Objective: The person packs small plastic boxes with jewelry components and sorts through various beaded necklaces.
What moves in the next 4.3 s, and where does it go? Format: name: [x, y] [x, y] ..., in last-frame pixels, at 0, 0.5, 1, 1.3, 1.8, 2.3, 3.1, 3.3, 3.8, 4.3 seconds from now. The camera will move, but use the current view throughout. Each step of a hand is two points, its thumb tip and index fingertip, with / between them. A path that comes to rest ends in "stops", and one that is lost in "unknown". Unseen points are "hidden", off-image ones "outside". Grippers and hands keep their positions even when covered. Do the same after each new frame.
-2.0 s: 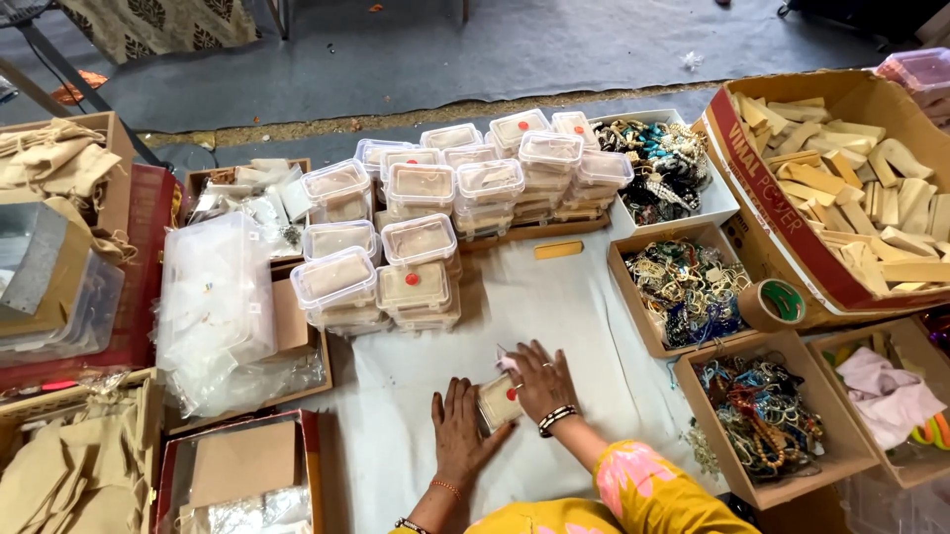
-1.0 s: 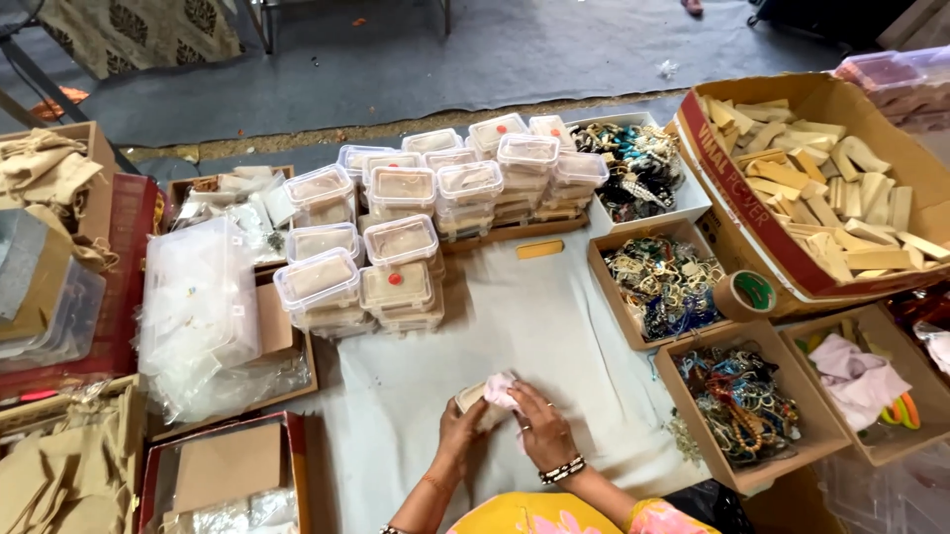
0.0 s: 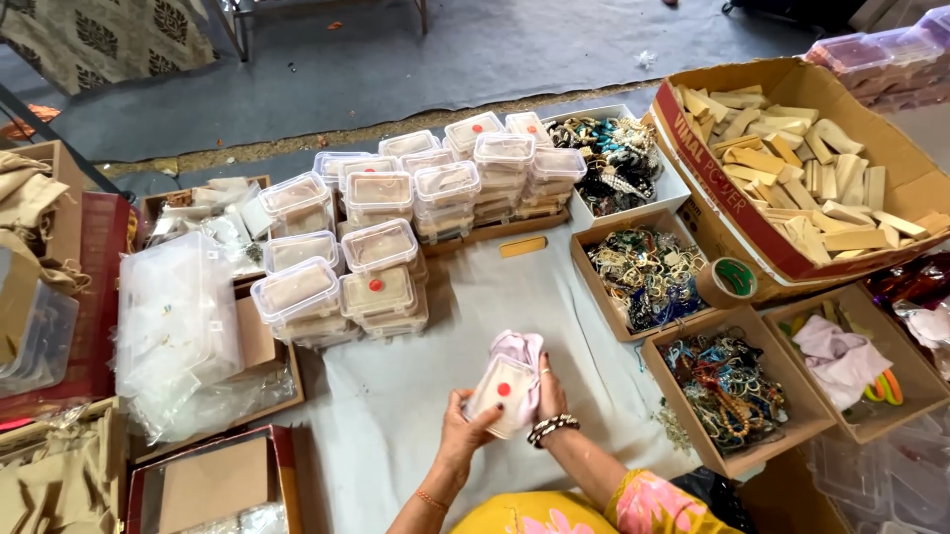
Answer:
clear plastic box with red sticker: [500, 395] [485, 401] [495, 406] [489, 416] [495, 409] [488, 402] [488, 392] [507, 403] [483, 413] [493, 406]
pink wiping cloth: [518, 353] [524, 377] [530, 407] [499, 393] [523, 383] [521, 380] [514, 374] [517, 352] [479, 380] [480, 396]
left hand: [493, 405]/[480, 391] [490, 403]/[497, 398] [487, 407]/[484, 389] [499, 420]/[502, 401] [484, 414]/[484, 394] [474, 403]/[470, 395] [472, 386]/[475, 382] [484, 400]/[483, 385] [475, 415]/[472, 409] [476, 413]/[475, 408]
right hand: [547, 354]/[519, 361] [539, 356]/[524, 361] [520, 388]/[520, 379] [493, 404]/[495, 385] [525, 371]/[513, 369] [526, 375]/[514, 373] [508, 375]/[507, 363] [507, 360]/[521, 356] [492, 405]/[485, 375] [488, 435]/[481, 399]

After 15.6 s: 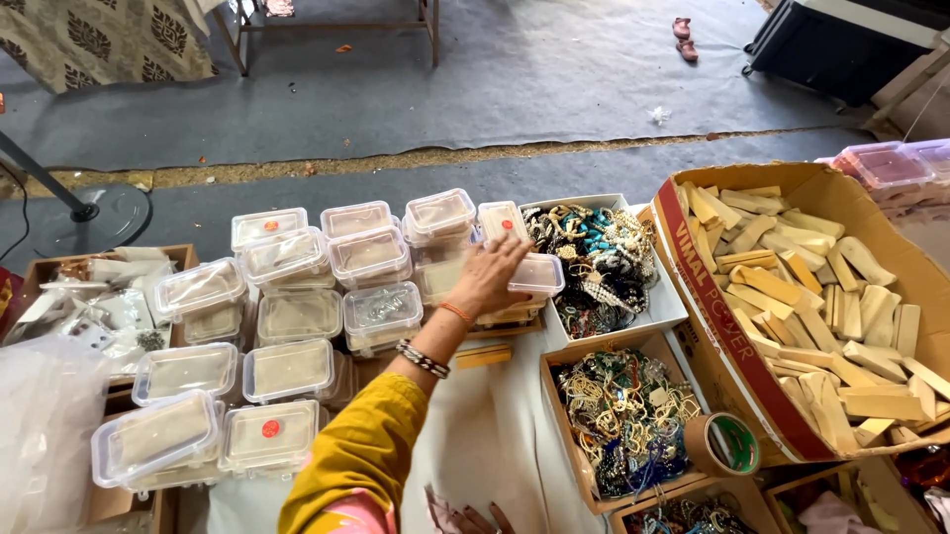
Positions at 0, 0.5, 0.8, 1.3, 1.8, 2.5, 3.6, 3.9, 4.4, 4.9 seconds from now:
clear lidded plastic box: [531, 273] [521, 277] [523, 280] [450, 259] [445, 265] [445, 265] hidden hidden hidden hidden
clear lidded plastic box: [156, 436] [156, 436] [156, 436] [156, 436] [156, 436] [282, 372] [446, 254] stops
clear plastic box with red sticker: [270, 433] [270, 433] [270, 433] [270, 433] [270, 433] [270, 433] [270, 433] [278, 442] [303, 336] [293, 326]
left hand: [530, 301]/[529, 237] [494, 293]/[512, 259] [511, 303]/[519, 252] [454, 287]/[443, 243] [434, 352]/[422, 311] [319, 371]/[264, 347] [400, 386]/[361, 345] [296, 482]/[289, 409] [318, 361]/[310, 309] [238, 418]/[154, 382]

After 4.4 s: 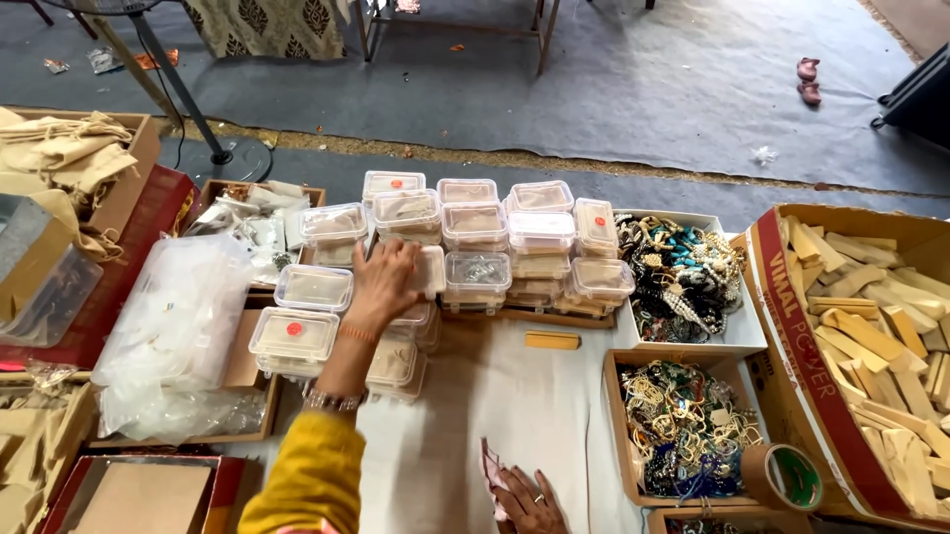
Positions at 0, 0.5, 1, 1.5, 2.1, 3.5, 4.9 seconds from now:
clear plastic box with red sticker: [294, 334] [294, 334] [315, 340] [474, 275] [480, 259] stops
clear lidded plastic box: [315, 286] [315, 286] [315, 286] [315, 286] [314, 288] [606, 261] [597, 263]
left hand: [414, 294]/[416, 247] [342, 325]/[288, 278] [351, 358]/[301, 308] [506, 299]/[474, 255] [352, 295]/[322, 260] [626, 288]/[598, 238] [332, 363]/[277, 316]

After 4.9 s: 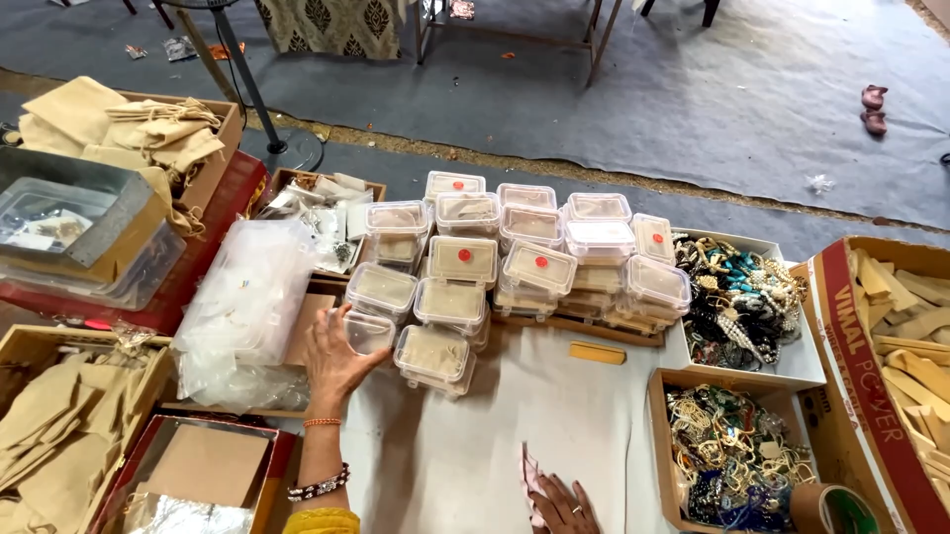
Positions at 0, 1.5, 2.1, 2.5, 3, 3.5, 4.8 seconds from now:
clear lidded plastic box: [432, 353] [371, 266] [370, 243] [370, 243] [370, 243] [370, 243] hidden
clear plastic box with red sticker: hidden [436, 366] [436, 366] [433, 367] [383, 197] [390, 204] [389, 207]
clear lidded plastic box: hidden [362, 341] [362, 341] [362, 341] [362, 341] hidden [382, 236]
left hand: [389, 353]/[343, 304] [402, 281]/[355, 235] [453, 340]/[399, 297] [462, 392]/[426, 343] [416, 211]/[388, 183] [425, 215]/[396, 197] [418, 247]/[373, 207]

